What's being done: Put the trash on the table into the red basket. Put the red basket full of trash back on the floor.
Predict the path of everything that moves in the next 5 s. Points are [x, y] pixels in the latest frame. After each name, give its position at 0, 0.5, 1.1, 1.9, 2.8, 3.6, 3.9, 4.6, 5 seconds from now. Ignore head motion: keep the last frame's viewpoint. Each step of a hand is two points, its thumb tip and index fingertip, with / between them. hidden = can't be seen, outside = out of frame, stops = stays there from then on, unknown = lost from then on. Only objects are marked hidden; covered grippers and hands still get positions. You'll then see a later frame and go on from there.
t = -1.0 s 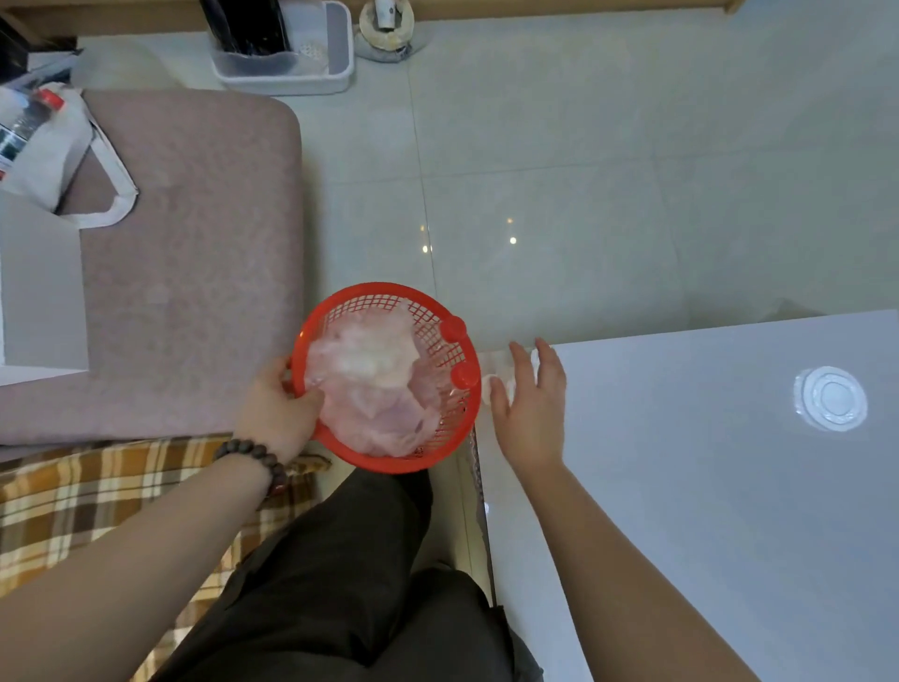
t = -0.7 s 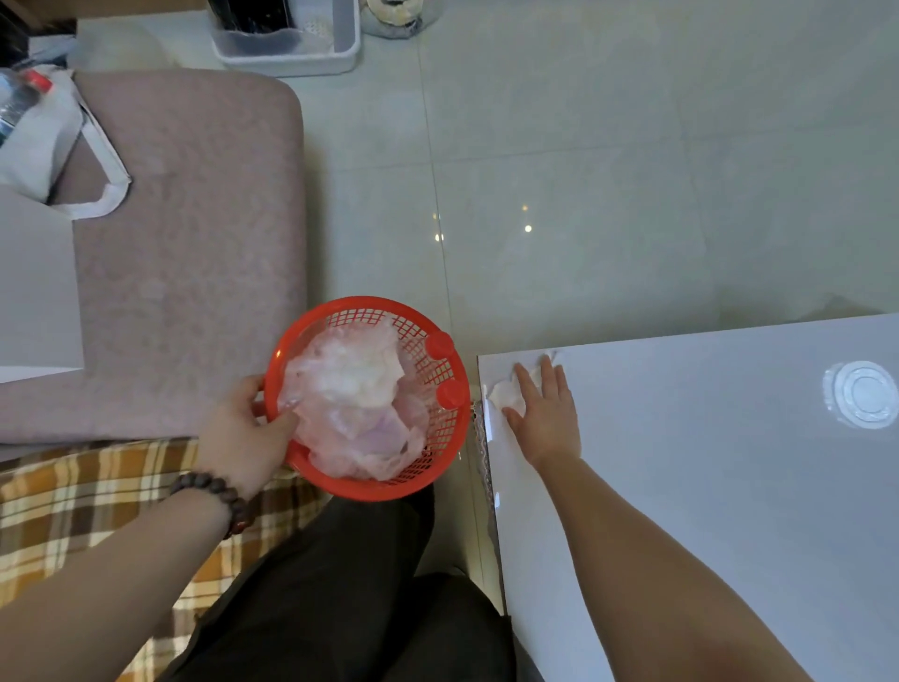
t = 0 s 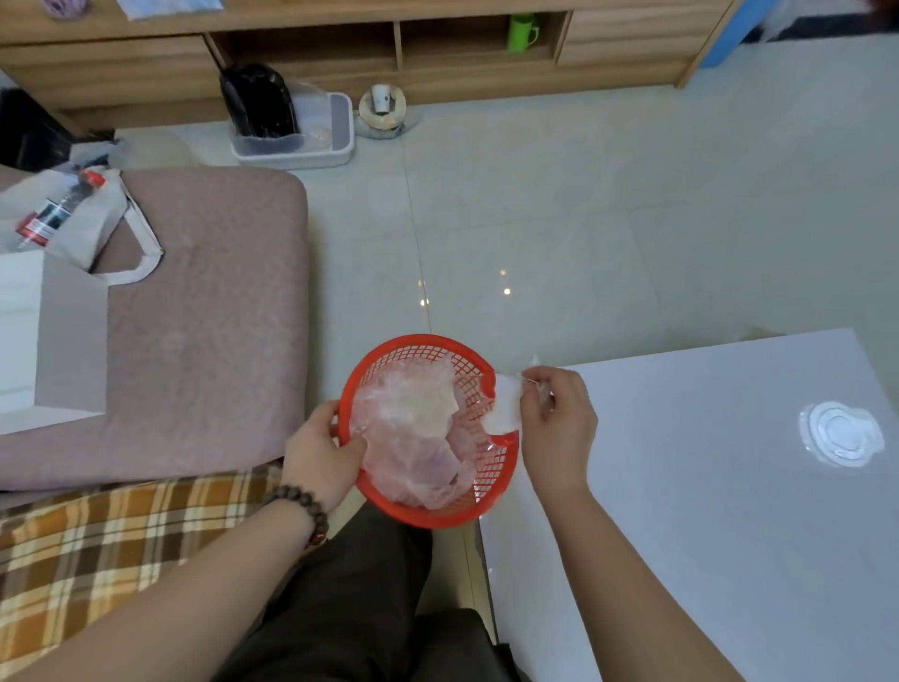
red plastic basket: [428, 430] [463, 453] [351, 366] [339, 225] [445, 21] outside outside outside [551, 52]
crumpled white tissue: [507, 404] [447, 394] [350, 348] [333, 208] [441, 8] outside outside outside [546, 48]
left hand: [364, 427]/[357, 406] [389, 436]/[383, 410] [284, 367]/[268, 353] [272, 217]/[265, 216] [394, 14]/[389, 12] outside outside outside [529, 62]/[523, 59]
right hand: [534, 385]/[526, 374] [422, 431]/[430, 379] [445, 360]/[466, 335] [426, 233]/[440, 209] [507, 33]/[519, 26] outside outside outside [580, 61]/[586, 51]

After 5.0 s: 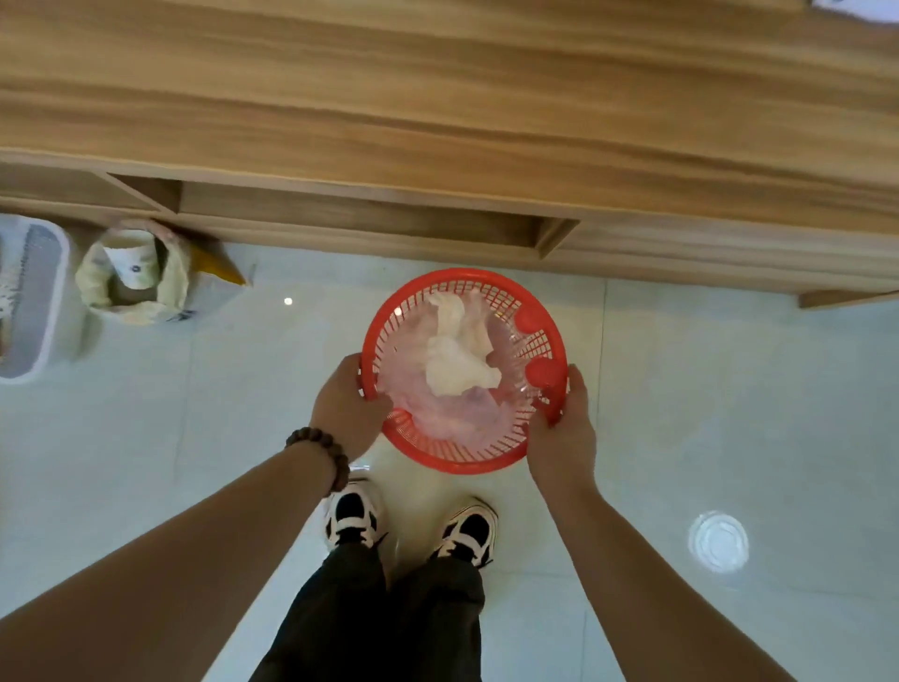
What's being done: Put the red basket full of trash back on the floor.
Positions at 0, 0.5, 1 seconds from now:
red plastic basket: [464, 370] [451, 320] [450, 295]
crumpled white tissue: [455, 350] [437, 312] [436, 288]
left hand: [389, 391]/[385, 364] [427, 362]/[374, 293] [436, 361]/[388, 282]
right hand: [542, 403]/[573, 362] [478, 351]/[538, 312] [472, 363]/[527, 305]

